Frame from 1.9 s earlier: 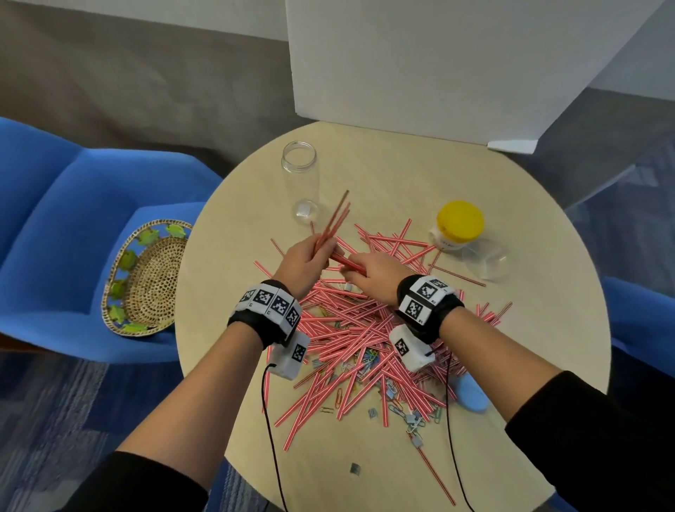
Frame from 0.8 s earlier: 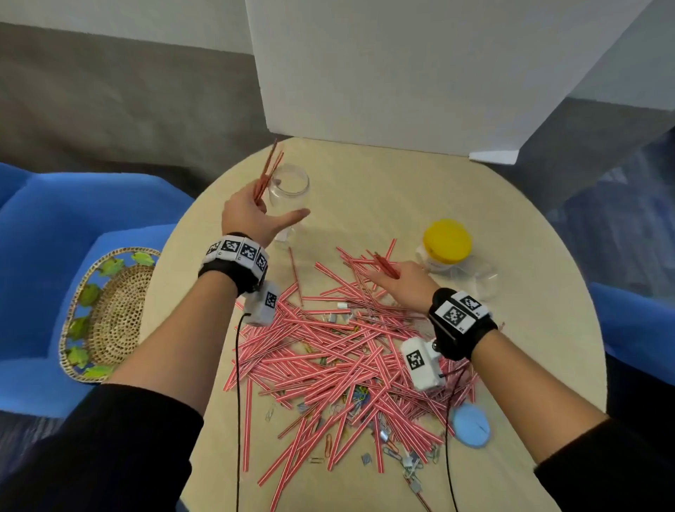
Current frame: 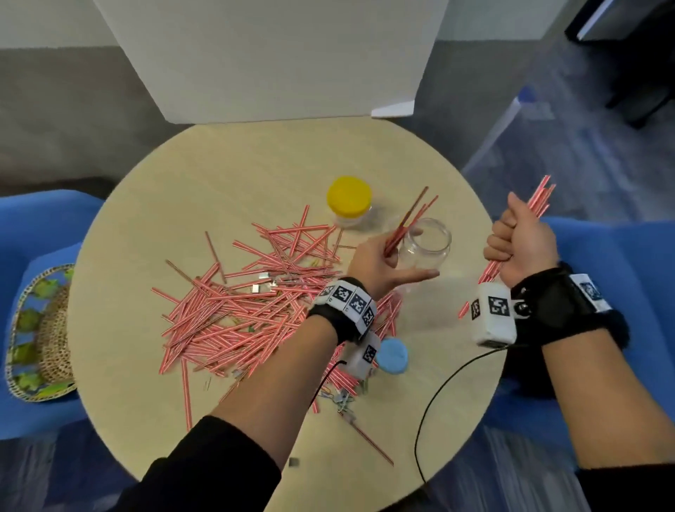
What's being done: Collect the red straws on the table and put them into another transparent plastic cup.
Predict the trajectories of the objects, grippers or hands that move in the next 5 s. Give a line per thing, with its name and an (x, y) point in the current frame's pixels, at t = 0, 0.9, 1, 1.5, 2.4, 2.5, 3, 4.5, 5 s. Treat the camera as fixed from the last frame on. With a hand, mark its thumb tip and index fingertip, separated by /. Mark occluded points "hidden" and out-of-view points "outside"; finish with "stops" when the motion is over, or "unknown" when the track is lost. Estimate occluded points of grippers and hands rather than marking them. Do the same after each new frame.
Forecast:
tall clear plastic jar: (422, 251) (451, 284) (440, 291) stops
bunch of red straws: (407, 224) (428, 263) (413, 254) (393, 223) (446, 199) (470, 186) (464, 230) hidden hidden
bunch of red straws: (519, 227) (545, 236) (512, 242) (470, 263) hidden hidden hidden hidden hidden
left hand: (433, 268)/(417, 234) (458, 313)/(438, 262) (443, 293)/(426, 265) (413, 204)/(419, 257) (471, 184)/(473, 241) (495, 178)/(500, 238) (489, 223)/(477, 267) (299, 300)/(281, 285) (311, 350)/(291, 312)
right hand: (511, 194)/(518, 224) (537, 199)/(532, 248) (499, 216)/(501, 256) (454, 241)/(445, 253) (506, 241)/(472, 246) (522, 240)/(482, 248) (454, 347)/(458, 290) (397, 387)/(394, 372) (319, 361)/(309, 303)

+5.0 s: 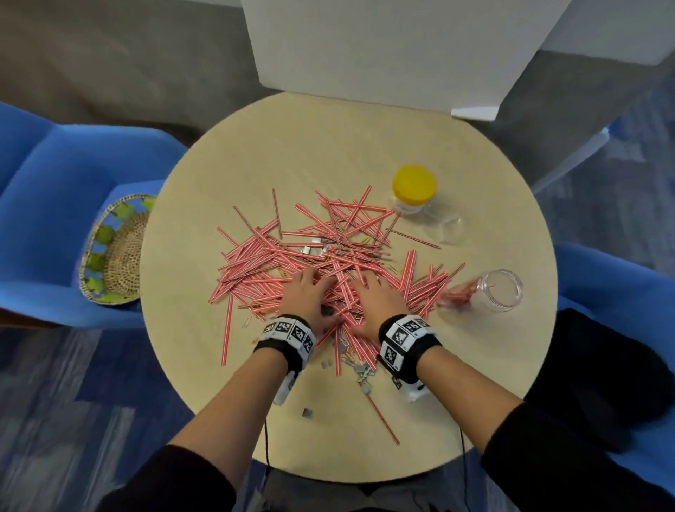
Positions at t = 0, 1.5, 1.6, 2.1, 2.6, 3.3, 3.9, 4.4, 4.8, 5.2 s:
bunch of red straws: hidden (363, 248) (358, 254) (332, 265) (358, 249) (450, 189) (634, 213) (546, 255) (527, 263) (482, 296)
bunch of red straws: hidden hidden (276, 221) (286, 248) (295, 270) (315, 196) (452, 193) (397, 217) (389, 215) (419, 197)
left hand: (345, 317)/(335, 278) (288, 227)/(296, 243) (284, 223)/(292, 238) (296, 303)/(291, 276) (311, 286)/(303, 281) (315, 209)/(318, 220) (432, 203)/(434, 216) (412, 220)/(395, 239) (391, 215)/(384, 245) (416, 196)/(421, 210)
right hand: (350, 329)/(352, 275) (357, 254)/(371, 278) (352, 257)/(363, 282) (327, 279)/(337, 272) (354, 254)/(355, 261) (443, 181)/(425, 202) (611, 195)/(594, 242) (527, 245)/(511, 271) (510, 253)/(499, 256) (508, 270)/(487, 260)

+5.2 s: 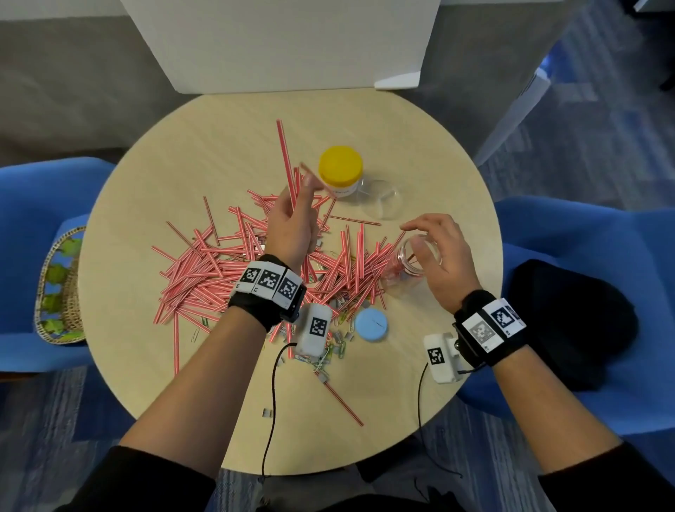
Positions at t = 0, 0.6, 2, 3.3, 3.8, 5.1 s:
bunch of red straws: (292, 179) (348, 167) (423, 236) (423, 267) stops
bunch of red straws: hidden hidden hidden (353, 233) (357, 220) (352, 229)
bunch of red straws: hidden hidden hidden (417, 158) (374, 149) (488, 203)
left hand: (310, 179)/(322, 192) (359, 129)/(351, 173) (434, 242)/(449, 236) (361, 243)/(354, 221) (346, 224)/(354, 216) (361, 244)/(348, 250)
right hand: (417, 235)/(403, 229) (435, 295)/(447, 261) (439, 300)/(448, 264) (434, 157)/(428, 156) (377, 154)/(380, 152) (478, 197)/(473, 208)

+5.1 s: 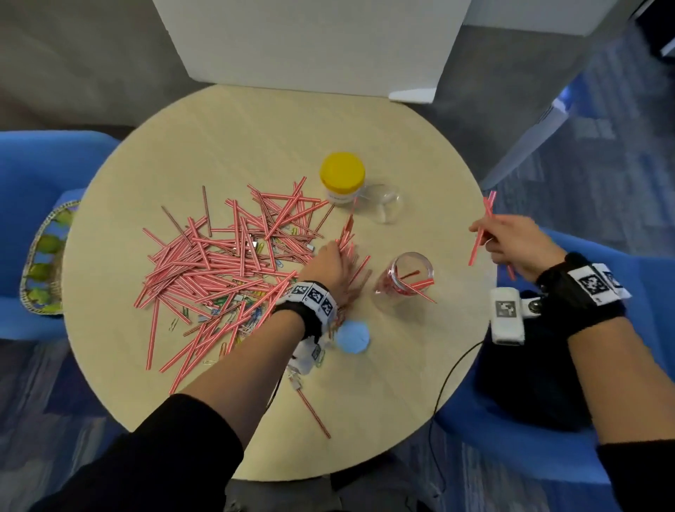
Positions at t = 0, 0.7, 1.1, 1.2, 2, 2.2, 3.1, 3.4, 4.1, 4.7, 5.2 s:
bunch of red straws: (346, 238) (152, 239) (166, 255) (175, 252) (192, 252) (189, 244) (200, 225) (224, 216) (284, 228) (290, 171) (404, 182)
bunch of red straws: (485, 229) hidden hidden hidden (233, 243) (242, 227) (300, 215) (309, 154) (478, 205) (403, 278) hidden
left hand: (352, 254)/(339, 258) (152, 266)/(158, 260) (177, 276)/(157, 266) (180, 272)/(166, 266) (182, 270)/(175, 275) (185, 259)/(186, 268) (203, 256)/(205, 249) (215, 248)/(224, 246) (299, 248)/(291, 259) (307, 176)/(300, 216) (427, 186)/(417, 222)
right hand: (476, 222)/(470, 233) (237, 269)/(237, 261) (227, 272)/(231, 258) (230, 266)/(234, 258) (241, 257)/(245, 250) (255, 238)/(260, 238) (297, 217)/(286, 223) (285, 138)/(303, 182) (453, 180)/(452, 230) (399, 245)/(404, 260) (423, 327)/(447, 274)

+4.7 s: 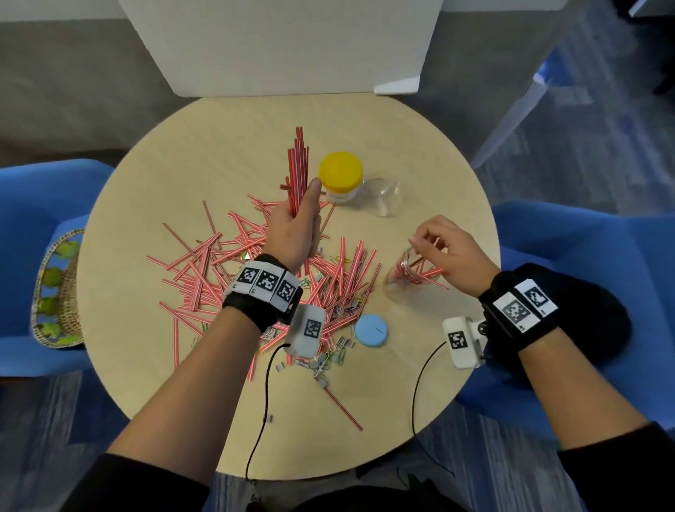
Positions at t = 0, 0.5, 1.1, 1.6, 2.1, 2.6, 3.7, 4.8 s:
bunch of red straws: (298, 179) (412, 177) (411, 191) (411, 242) (424, 269) hidden hidden hidden
left hand: (316, 182)/(314, 221) (433, 178)/(428, 214) (435, 190)/(442, 213) (436, 230)/(424, 250) (405, 227)/(404, 230) (238, 281)/(217, 273) (235, 295)/(235, 287) (219, 216)/(224, 231)
right hand: (410, 236)/(415, 250) (437, 311)/(453, 258) (434, 313)/(455, 259) (434, 313)/(456, 259) (433, 313)/(455, 259) (401, 344)/(411, 330) (326, 304)/(314, 301) (308, 223)/(307, 234)

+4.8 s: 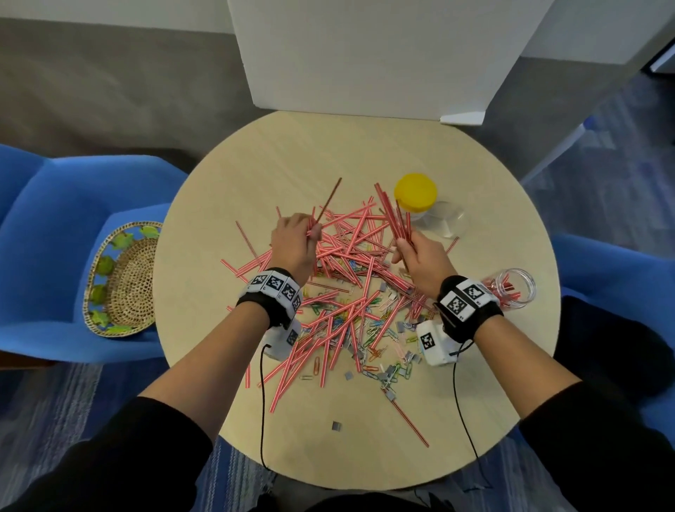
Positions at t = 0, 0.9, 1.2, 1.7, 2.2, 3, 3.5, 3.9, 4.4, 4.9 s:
bunch of red straws: (321, 213) (304, 209) (316, 217) (431, 161) (590, 159) (618, 198) (545, 250) (539, 262) (528, 277) (531, 279)
bunch of red straws: (397, 220) (392, 255) (393, 261) (634, 242) (624, 296) (605, 299) (605, 287) (603, 287) (610, 288) outside
left hand: (316, 224)/(315, 238) (320, 209)/(315, 223) (316, 188)/(326, 218) (440, 148)/(441, 182) (593, 128)/(590, 178) (614, 188)/(614, 226) (556, 229)/(550, 260) (564, 249)/(543, 273) (541, 272)/(535, 263) (540, 282)/(530, 275)
right hand: (400, 238)/(395, 248) (379, 256)/(398, 280) (381, 268)/(405, 297) (608, 228)/(607, 279) (605, 284)/(607, 318) (588, 291)/(602, 322) (586, 280)/(595, 312) (584, 280)/(595, 314) (592, 280)/(601, 313) (659, 244)/(657, 284)

